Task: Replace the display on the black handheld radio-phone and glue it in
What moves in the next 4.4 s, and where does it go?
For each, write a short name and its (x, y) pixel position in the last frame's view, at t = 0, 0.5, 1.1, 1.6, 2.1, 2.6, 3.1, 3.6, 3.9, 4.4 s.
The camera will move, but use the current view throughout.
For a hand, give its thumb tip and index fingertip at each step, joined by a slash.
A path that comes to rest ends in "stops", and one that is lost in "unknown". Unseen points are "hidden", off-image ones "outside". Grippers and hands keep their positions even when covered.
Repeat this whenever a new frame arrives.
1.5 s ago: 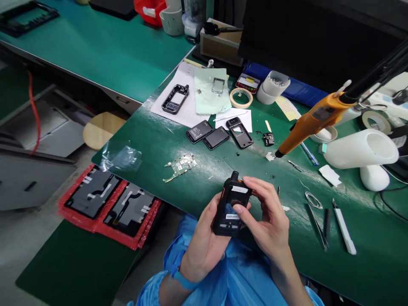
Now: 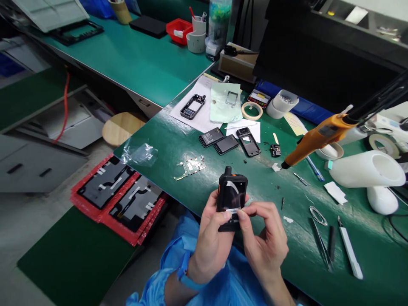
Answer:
black radio-phone front housing: (231, 201) (231, 202) (233, 204) (236, 205) (240, 206) (242, 210) (242, 209) (239, 210) (237, 210) (247, 218)
left hand: (234, 208)/(230, 191) (233, 210)/(232, 190) (234, 213)/(234, 192) (234, 215)/(237, 194) (239, 220)/(240, 198) (242, 223)/(244, 198) (245, 218)/(241, 199) (241, 218)/(238, 199) (241, 216)/(236, 200) (250, 224)/(261, 221)
right hand: (242, 208)/(243, 213) (243, 220)/(241, 225) (244, 226)/(242, 231) (248, 229)/(243, 235) (252, 233)/(249, 241) (253, 235)/(252, 247) (252, 221)/(252, 225) (250, 218)/(251, 220) (247, 213)/(249, 216) (249, 211)/(249, 212)

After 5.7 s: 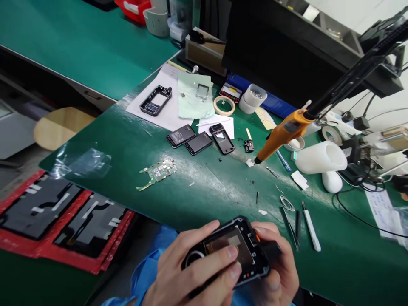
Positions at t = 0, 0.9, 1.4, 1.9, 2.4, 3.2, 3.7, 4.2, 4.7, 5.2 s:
black radio-phone front housing: (226, 255) (211, 217) (201, 207) (208, 211) (212, 213) (212, 214) (215, 215) (213, 216) (215, 213) (230, 214)
small LCD display: (229, 249) hidden hidden hidden hidden hidden hidden hidden hidden (227, 207)
left hand: (226, 273)/(239, 270) (203, 218)/(210, 209) (193, 208)/(198, 200) (195, 219)/(203, 206) (196, 217)/(204, 208) (189, 213)/(203, 203) (190, 213)/(201, 198) (190, 212)/(201, 204) (192, 215)/(197, 200) (227, 221)/(214, 197)
right hand: (272, 277)/(253, 230) (227, 232)/(235, 206) (197, 231)/(214, 201) (207, 229)/(219, 201) (212, 229)/(226, 199) (210, 229)/(224, 203) (212, 230)/(225, 204) (212, 231)/(227, 204) (218, 230)/(235, 202) (247, 223)/(231, 203)

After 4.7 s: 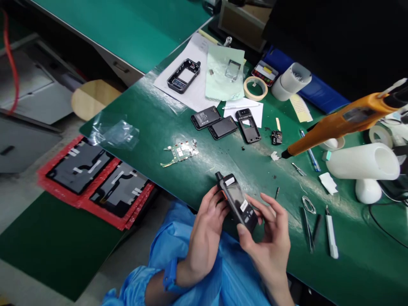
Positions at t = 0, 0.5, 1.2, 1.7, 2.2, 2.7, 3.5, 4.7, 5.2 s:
black radio-phone front housing: (238, 202) (257, 207) (262, 209) (255, 208) (251, 207) (254, 205) (253, 207) (232, 206) (256, 199)
small LCD display: hidden (256, 198) (261, 200) (254, 198) (250, 198) (253, 196) (252, 197) hidden (219, 195)
left hand: (216, 200)/(219, 186) (252, 213)/(242, 187) (249, 213)/(247, 187) (237, 191)/(243, 190) (234, 182)/(236, 188) (237, 187)/(240, 185) (236, 186)/(239, 188) (212, 184)/(235, 182) (190, 182)/(219, 172)
right hand: (240, 219)/(260, 195) (276, 220)/(256, 195) (285, 221)/(255, 200) (268, 228)/(260, 196) (262, 224)/(256, 193) (264, 220)/(259, 193) (261, 222)/(260, 193) (226, 224)/(254, 198) (249, 218)/(274, 202)

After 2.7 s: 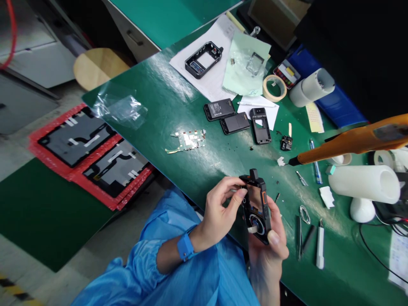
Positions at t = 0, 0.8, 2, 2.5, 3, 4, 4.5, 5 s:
black radio-phone front housing: (257, 208) (255, 209) (233, 205) (258, 202) (262, 199) stops
small LCD display: (255, 198) (253, 199) hidden (220, 192) (224, 204) (220, 226) (212, 203) (206, 194)
left hand: (243, 187)/(246, 185) (241, 186)/(244, 188) (216, 180)/(238, 182) (195, 174)/(226, 169) (192, 177)/(238, 175) (193, 191)/(242, 198) (180, 211)/(217, 223) (169, 221)/(195, 213)
right hand: (267, 225)/(263, 196) (262, 226)/(263, 197) (226, 222)/(259, 201) (250, 220)/(277, 208) (250, 208)/(276, 201) (219, 248)/(250, 199) (211, 217)/(232, 189) (204, 205)/(222, 186)

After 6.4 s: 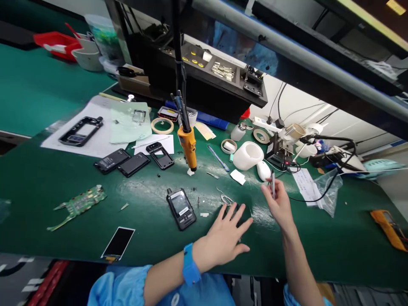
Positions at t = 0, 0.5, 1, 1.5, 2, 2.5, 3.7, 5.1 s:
white utility knife: (273, 186) (260, 161) (277, 199) (288, 220) (286, 221) (285, 220) (347, 275) (258, 206)
white roll of protective film: (248, 156) (248, 156) (260, 188) (266, 206) (264, 206) (263, 205) (261, 189) (261, 189)
metal tweezers: (219, 202) (213, 190) (207, 180) stops
small coil of white wire: (227, 200) (222, 184) (219, 180) (217, 177) stops
left hand: (249, 246)/(251, 218) (247, 212)/(244, 191) (229, 189)/(236, 177) (254, 204)/(254, 202) (250, 202)/(251, 206) (247, 201)/(248, 201) (243, 199)/(250, 198) (238, 195)/(248, 191)
right hand: (261, 183)/(262, 180) (249, 160)/(253, 162) (264, 198)/(267, 197) (272, 220)/(275, 219) (270, 218)/(272, 218) (272, 217)/(272, 216) (328, 255)/(329, 262) (255, 206)/(254, 208)

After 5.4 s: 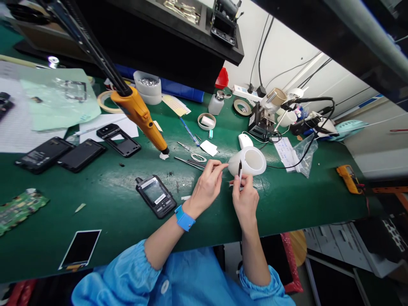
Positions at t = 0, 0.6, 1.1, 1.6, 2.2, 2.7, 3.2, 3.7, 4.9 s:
small LCD display: (80, 249) (80, 249) (80, 249) (80, 249) (80, 249) (80, 249) (80, 249) (80, 249) (79, 239)
white utility knife: (240, 176) (232, 184) (230, 195) (222, 189) stops
piece of clear film: hidden (224, 174) (195, 200) (45, 254) (50, 253) (57, 247) (47, 249) (66, 241) (65, 240)
left hand: (219, 171)/(231, 165) (217, 169)/(227, 162) (184, 199)/(193, 187) (18, 277)/(42, 245) (33, 257)/(53, 232) (37, 253)/(57, 230) outside (68, 256)/(52, 249) (67, 247)/(65, 236)
right hand: (236, 176)/(236, 178) (229, 185)/(228, 188) (229, 185)/(233, 186) (155, 210)/(153, 209) (67, 273)/(66, 273) (60, 276)/(66, 272) (68, 251)/(71, 238) (56, 250)/(69, 217) (62, 236)/(77, 205)

